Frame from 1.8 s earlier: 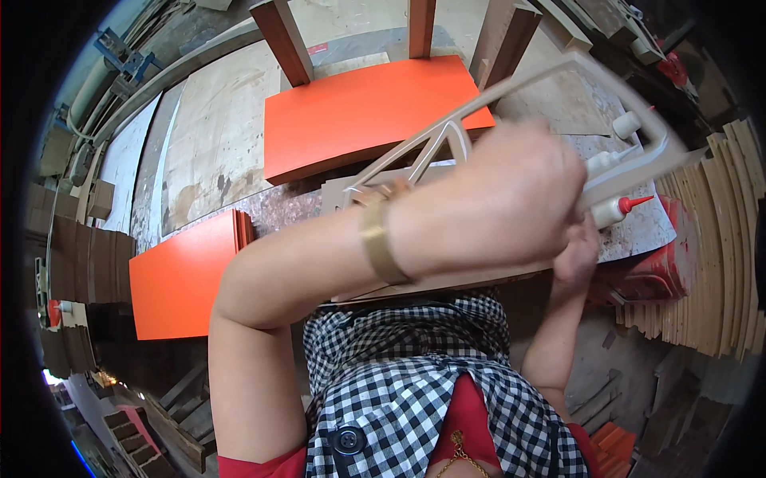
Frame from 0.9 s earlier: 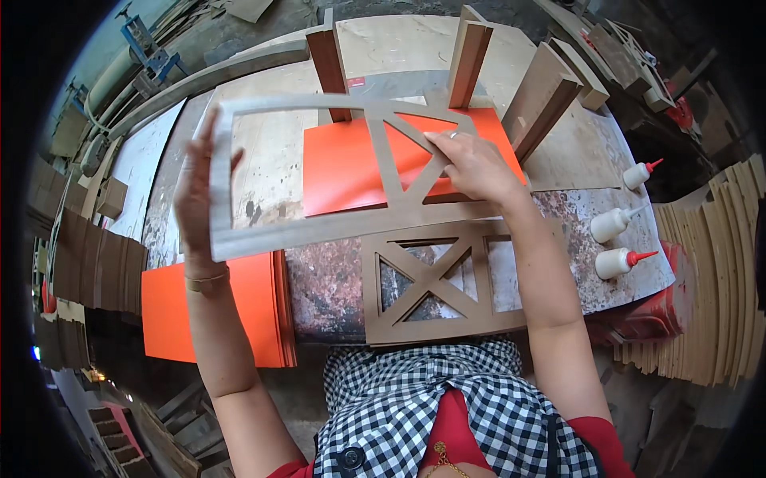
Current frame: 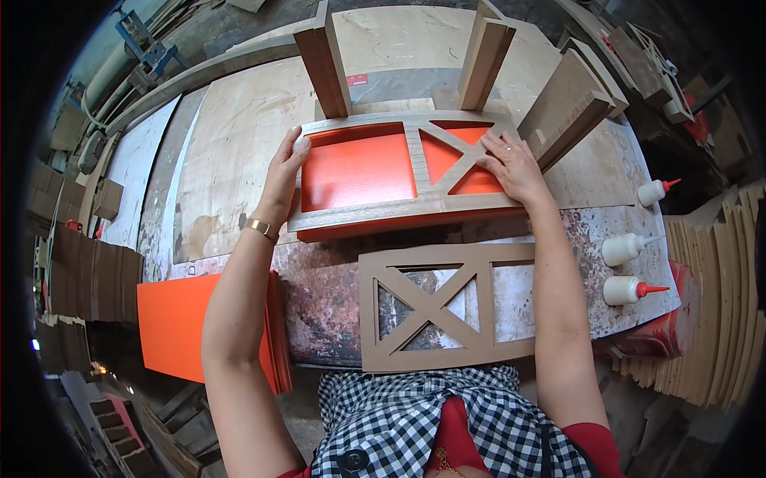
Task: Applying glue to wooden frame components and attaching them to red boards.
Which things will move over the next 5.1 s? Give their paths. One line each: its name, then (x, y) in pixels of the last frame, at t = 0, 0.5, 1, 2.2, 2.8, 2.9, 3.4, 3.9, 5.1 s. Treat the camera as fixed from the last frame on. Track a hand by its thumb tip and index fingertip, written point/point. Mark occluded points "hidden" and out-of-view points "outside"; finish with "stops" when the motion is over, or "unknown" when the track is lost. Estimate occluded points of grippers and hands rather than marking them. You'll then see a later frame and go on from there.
red board: (195, 327) (195, 327) (195, 327) (210, 324) (203, 330) (200, 318) (359, 195) (408, 171) (415, 165)
left hand: (305, 142)/(303, 131) (326, 162)/(306, 144) (334, 159)/(309, 144) (155, 304)/(141, 302) (116, 297)/(118, 290) (109, 305)/(111, 296) (233, 190)/(229, 176) (293, 157)/(291, 144) unknown
right hand: (480, 161)/(482, 143) (475, 157)/(482, 143) (480, 152)/(479, 144) (285, 358)/(291, 342) (289, 354)/(293, 342) (297, 341)/(296, 331) (490, 184)/(498, 173) (511, 171)/(521, 161) (606, 229)/(588, 206)

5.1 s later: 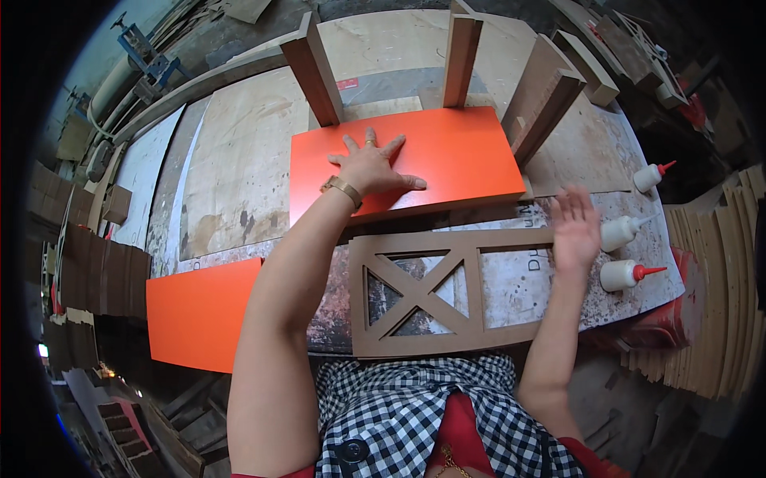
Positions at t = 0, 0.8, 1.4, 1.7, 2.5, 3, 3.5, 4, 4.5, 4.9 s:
large glue bottle with red nozzle: (620, 275) (624, 266) (520, 225) (447, 213) (436, 216) (539, 225) (612, 242) (624, 254) (630, 293) (632, 323)
right hand: (596, 211)/(577, 189) (628, 280)/(618, 255) (531, 226)/(534, 212) (439, 225)/(464, 197) (424, 227)/(455, 196) (534, 224)/(556, 214) (612, 236)/(624, 236) (624, 249)/(634, 247) (629, 292)/(641, 287) (630, 323)/(644, 315)

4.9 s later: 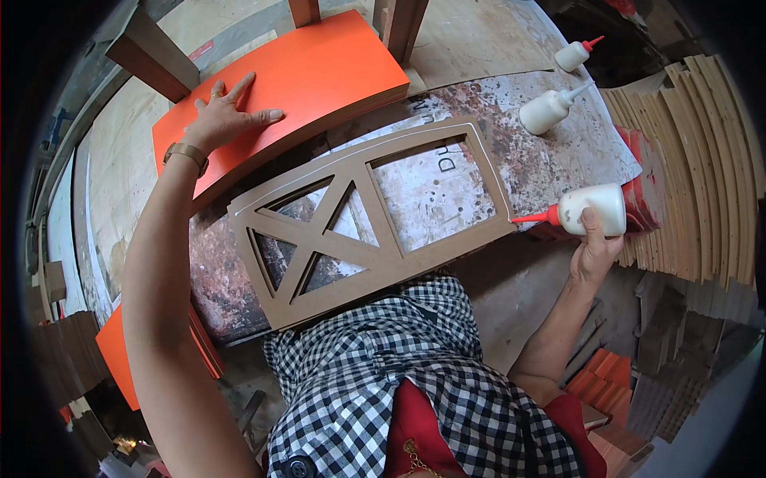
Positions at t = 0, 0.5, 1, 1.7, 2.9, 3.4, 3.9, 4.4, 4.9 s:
large glue bottle with red nozzle: (589, 212) (543, 208) (424, 220) (272, 229) (340, 176) (462, 210) (447, 140) (401, 109) (282, 227)
left hand: (279, 119)/(247, 80) (280, 119)/(251, 79) (288, 110)/(266, 73) unknown
right hand: (587, 212)/(601, 200) (541, 214)/(555, 193) (415, 239)/(432, 195) (266, 256)/(279, 194) (330, 207)/(354, 141) (448, 232)/(470, 169) (438, 151)/(460, 113) (397, 112)/(414, 90) (276, 256)/(285, 197)

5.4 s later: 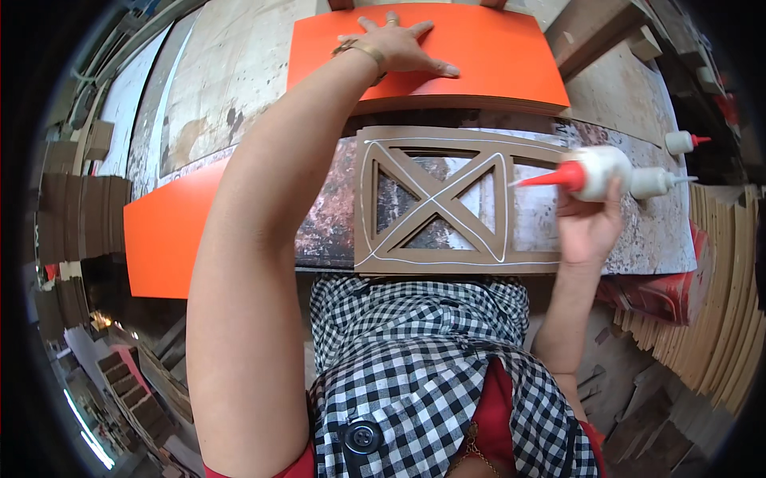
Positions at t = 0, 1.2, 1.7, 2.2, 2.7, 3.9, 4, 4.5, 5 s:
wooden frame with X brace: (488, 201) (669, 186) outside (409, 33) (428, 40) (436, 45) (416, 41) stops
large glue bottle with red nozzle: (594, 174) (647, 234) stops
red board: (175, 232) (175, 232) (175, 232) (175, 232) (175, 232) (175, 232) (175, 232) (189, 241) (179, 243)
left hand: (454, 74)/(427, 25) (641, 223)/(655, 203) unknown
right hand: (614, 180)/(592, 158) (604, 233)/(603, 207) (487, 101)/(494, 70) (486, 60)/(492, 55) (501, 59)/(506, 43) (519, 48)/(523, 37) (508, 44)/(510, 30) (269, 287)/(264, 241) (267, 280)/(271, 242)

